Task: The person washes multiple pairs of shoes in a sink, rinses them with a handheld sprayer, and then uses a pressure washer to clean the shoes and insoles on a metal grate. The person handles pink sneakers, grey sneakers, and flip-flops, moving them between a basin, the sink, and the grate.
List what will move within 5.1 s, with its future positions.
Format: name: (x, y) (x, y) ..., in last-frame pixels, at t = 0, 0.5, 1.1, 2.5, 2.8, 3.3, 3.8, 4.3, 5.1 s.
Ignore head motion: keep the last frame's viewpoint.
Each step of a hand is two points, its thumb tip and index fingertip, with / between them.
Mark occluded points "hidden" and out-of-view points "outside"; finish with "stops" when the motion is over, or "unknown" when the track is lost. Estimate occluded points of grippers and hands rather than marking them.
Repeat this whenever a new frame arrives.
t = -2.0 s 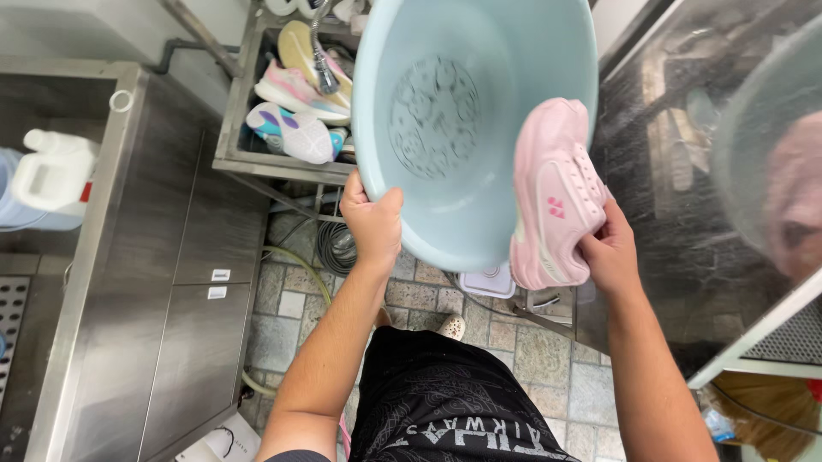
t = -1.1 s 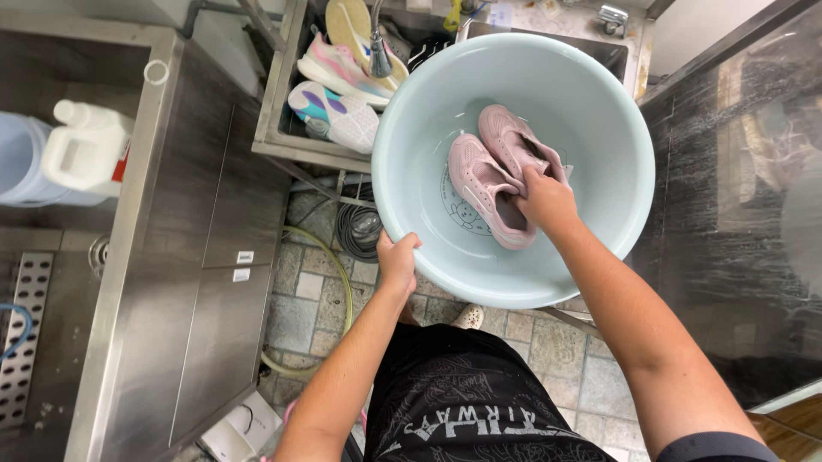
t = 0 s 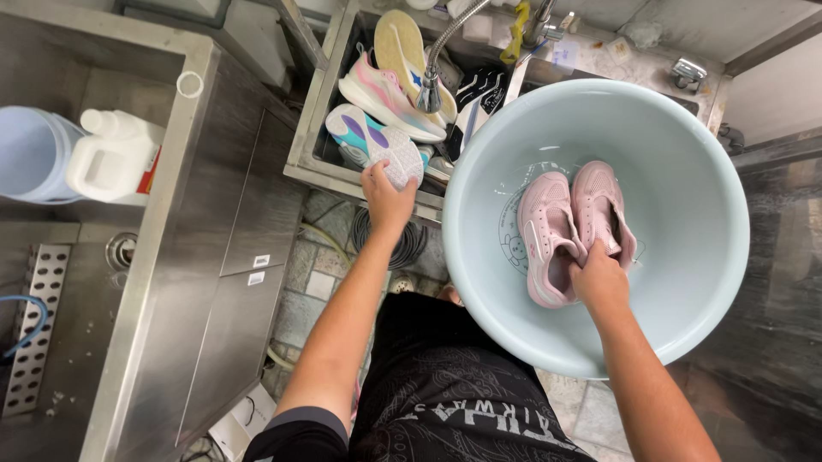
pink sneaker: (548, 239) (578, 233) (603, 242) (555, 260) (554, 262) (567, 264) (608, 259) (599, 256) (623, 260)
pink sneaker: (602, 213) (634, 207) (661, 227) (612, 241) (607, 242) (620, 238) (669, 242) (680, 237) (712, 250)
grey sneaker with paper tag: (439, 171) (439, 171) (439, 171) (439, 171) (449, 194) (447, 157) (391, 90) (481, 150) (528, 215)
white, teal and purple sneaker: (374, 144) (368, 134) (346, 133) (374, 136) stops
left hand: (414, 180)/(386, 161) (426, 161)/(355, 134) (360, 143)/(346, 132) (431, 190)/(431, 179) (442, 206)/(462, 190) (440, 168)/(431, 142) (362, 79)/(351, 55) (437, 190)/(428, 146) (440, 157)/(449, 158)
right hand: (572, 266)/(594, 252) (612, 262)/(617, 252) (618, 267)/(631, 262) (569, 287)/(595, 283) (574, 293)/(594, 278) (591, 288)/(602, 269) (623, 285)/(641, 271) (614, 287)/(633, 277) (642, 302)/(661, 287)

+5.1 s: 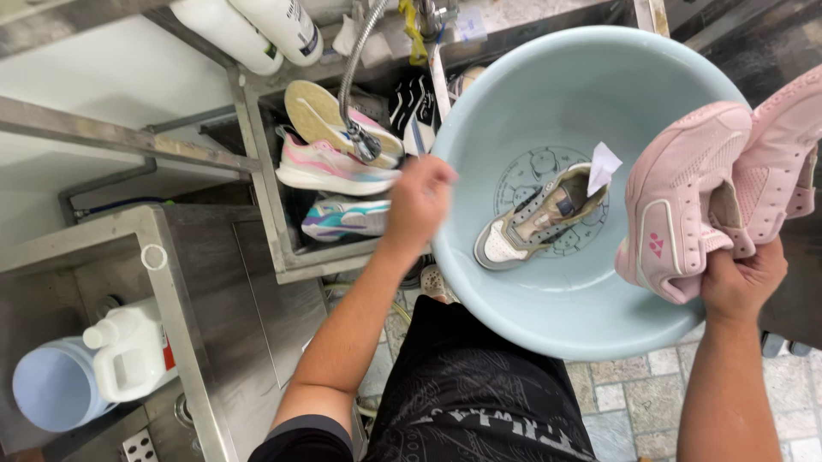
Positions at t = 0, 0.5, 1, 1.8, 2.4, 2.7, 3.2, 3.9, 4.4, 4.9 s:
pink sneaker: (677, 203) (713, 182) (703, 160) (711, 158) (695, 164) (684, 169) (673, 178) (686, 186) (669, 204) (585, 169)
pink sneaker: (778, 154) outside (819, 82) (813, 94) (813, 101) (790, 111) (781, 129) (792, 136) (793, 146) (671, 97)
grey sneaker: hidden hidden (365, 72) (388, 60) (388, 59) (481, 72) (547, 146) (535, 128) (559, 146) (510, 139)
left hand: (436, 181)/(446, 179) (391, 78)/(380, 76) (367, 77)/(363, 77) (439, 78)/(432, 77) (427, 12)/(415, 11) (468, 41)/(450, 31) (529, 146)/(522, 144) (488, 105)/(505, 128) (526, 150)/(524, 132) (465, 202)/(433, 151)
right hand: (720, 240)/(736, 217) (746, 220)/(763, 211) (732, 199)/(751, 184) (734, 198)/(758, 181) (714, 205)/(734, 189) (701, 207)/(722, 188) (695, 212)/(710, 193) (695, 221)/(717, 199) (699, 236)/(716, 221) (643, 206)/(658, 179)

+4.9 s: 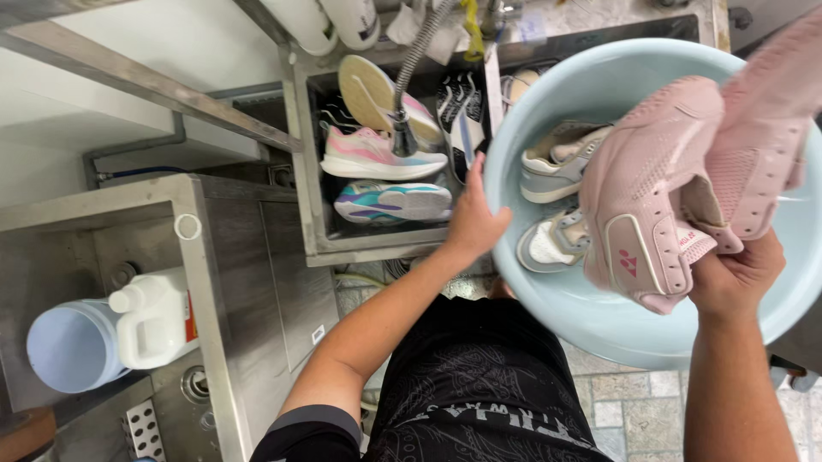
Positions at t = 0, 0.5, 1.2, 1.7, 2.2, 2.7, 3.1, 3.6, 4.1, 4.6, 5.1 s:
light blue plastic basin: (649, 205) (626, 209) (609, 191) (630, 181) (644, 204) (639, 211) (630, 207) (631, 212) (629, 232) stops
pink sneaker: (646, 193) (353, 227) (394, 151) (377, 164) (377, 164) (382, 157) (378, 149) (368, 156) (394, 122) (448, 101) (439, 102)
pink sneaker: (768, 139) (315, 150) (344, 153) (335, 166) (335, 166) (326, 157) (319, 139) (329, 137) stops
left hand: (503, 208)/(476, 154) (537, 252)/(495, 196) (526, 241)/(497, 185) (528, 252)/(502, 211) (451, 224)/(440, 211) (415, 173)/(375, 127) (404, 162)/(353, 119) (397, 170)/(341, 120) (423, 180)/(396, 120) (472, 135)/(447, 82) (459, 132)/(438, 88)
right hand: (691, 232)/(710, 208) (388, 199)/(375, 181) (419, 161)/(411, 166) (699, 252)/(737, 271) (692, 313)/(734, 299) (699, 303)/(701, 306) (699, 303)/(701, 309) (694, 322)/(730, 309) (683, 340)/(721, 340) (682, 336)/(723, 330) (698, 332)/(734, 321)

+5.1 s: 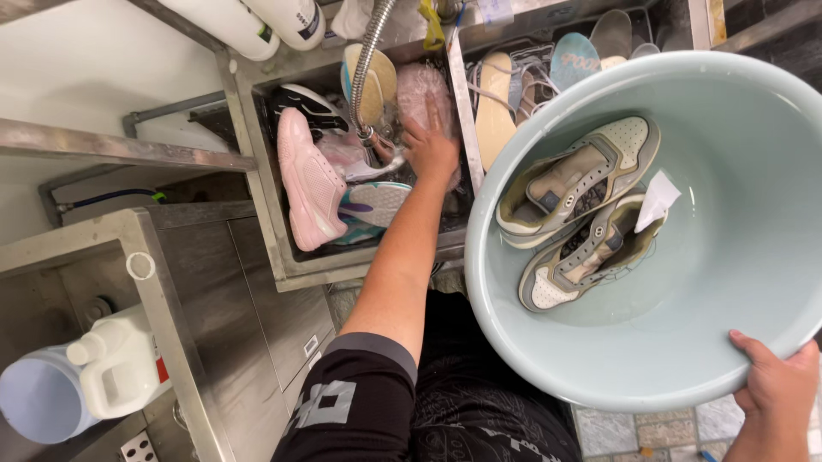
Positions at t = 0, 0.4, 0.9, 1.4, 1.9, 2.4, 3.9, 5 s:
light blue plastic basin: (649, 231) (652, 232) (646, 227) (659, 216) (648, 224) (646, 213) (477, 275) outside
pink sneaker: (308, 180) (308, 180) (312, 142) (328, 121) (315, 181) stops
white, teal and purple sneaker: (378, 204) (378, 204) (378, 204) (378, 204) (362, 184) (383, 183) (328, 222) (328, 222)
pastel pink and white running shoe: (360, 154) (360, 154) (360, 154) (360, 154) (336, 131) (355, 138) (248, 222) (248, 222)
left hand: (453, 137)/(427, 94) (465, 160)/(443, 120) (343, 168)/(302, 139) (349, 148)/(302, 125) (451, 146)/(370, 113) (430, 154)/(381, 114) (361, 286)/(343, 260) outside
right hand: (731, 334)/(772, 321) (731, 347)/(776, 326) (731, 322)/(738, 319) (750, 331)/(767, 337) (735, 334)/(755, 335) (727, 325)/(737, 323) (690, 312)/(705, 274) (64, 259)/(47, 228)

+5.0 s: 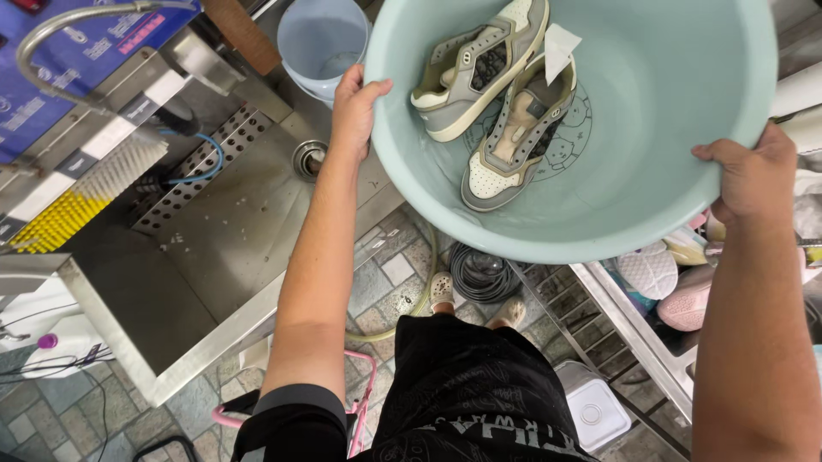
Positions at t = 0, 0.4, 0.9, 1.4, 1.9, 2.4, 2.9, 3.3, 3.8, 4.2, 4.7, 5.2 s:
light blue plastic basin: (568, 103) (547, 71) (494, 57) (478, 71) (472, 138) stops
pink sneaker: (694, 298) (694, 298) (694, 298) (694, 298) (751, 304) (714, 277) (720, 274) (703, 283) (675, 297) (677, 303) (696, 310) (771, 334)
pink sneaker: (620, 209) (620, 209) (620, 209) (620, 209) (620, 209) (620, 209) (620, 209) (620, 209) (620, 209) (579, 194) (591, 198) (609, 204)
white, teal and purple sneaker: (646, 267) (646, 267) (646, 267) (646, 267) (646, 267) (624, 283) (611, 287) (609, 286) (614, 256) (628, 276) stops
pastel sneaker with yellow sole: (738, 183) (738, 183) (738, 183) (738, 183) (738, 183) (738, 183) (738, 183) (738, 183) (738, 183) (689, 173) (694, 183) (700, 178)
pastel pink and white running shoe: (716, 243) (716, 243) (716, 243) (716, 243) (716, 243) (716, 243) (656, 235) (652, 229) stops
left hand: (387, 85)/(382, 79) (383, 65)/(375, 49) (374, 114)/(370, 108) (328, 100)/(326, 93) (530, 194)/(506, 180) (642, 263)/(655, 231) (622, 264)/(630, 228) (623, 274)/(628, 229) (618, 272)/(626, 234) (596, 238)/(614, 184) (602, 235)/(624, 184) (618, 277)/(624, 192)
right hand: (702, 149)/(719, 121) (679, 115)/(692, 91) (628, 82)/(645, 60) (658, 106)/(660, 98) (682, 325)/(758, 319) (646, 302)/(690, 271) (685, 292)/(722, 263) (712, 250)/(715, 211) (670, 278)/(708, 247) (668, 248)/(719, 194) (685, 249)/(709, 206) (695, 242)/(724, 183)

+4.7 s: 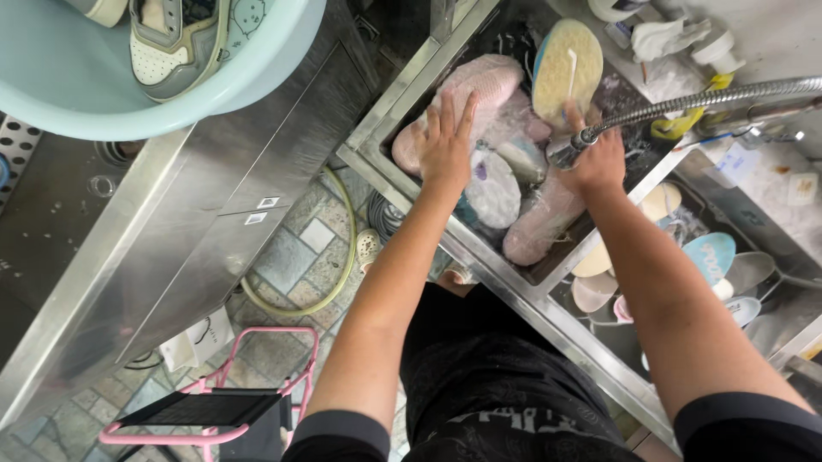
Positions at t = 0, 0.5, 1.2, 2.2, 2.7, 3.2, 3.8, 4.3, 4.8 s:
pink sneaker: (546, 216) (577, 235) stops
pink sneaker: (459, 109) (465, 115) (466, 117) (483, 137) stops
white, teal and purple sneaker: (489, 187) (489, 187) (489, 187) (488, 175) (481, 174) (466, 163) (216, 86) (321, 49) (349, 87)
white, teal and purple sneaker: (500, 229) (500, 229) (500, 229) (500, 229) (500, 229) (482, 220) (485, 220) (573, 227) (626, 193)
pastel sneaker with yellow sole: (566, 73) (567, 68) (580, 80) (623, 103) (627, 173) stops
left hand: (469, 149)/(471, 88) (484, 193)/(470, 97) (471, 156)/(469, 101) (510, 180)/(467, 151) (457, 209)/(466, 145) (449, 239)/(453, 164) (245, 84)/(200, 7) (338, 94)/(314, 39) (435, 179)/(435, 163)
right hand: (551, 150)/(567, 98) (562, 141)/(577, 68) (548, 141)/(601, 94) (597, 128)/(638, 66) (604, 170)/(627, 134) (504, 235)/(508, 185) (497, 238)/(530, 199) (605, 203)/(588, 187) (605, 169)/(578, 149)

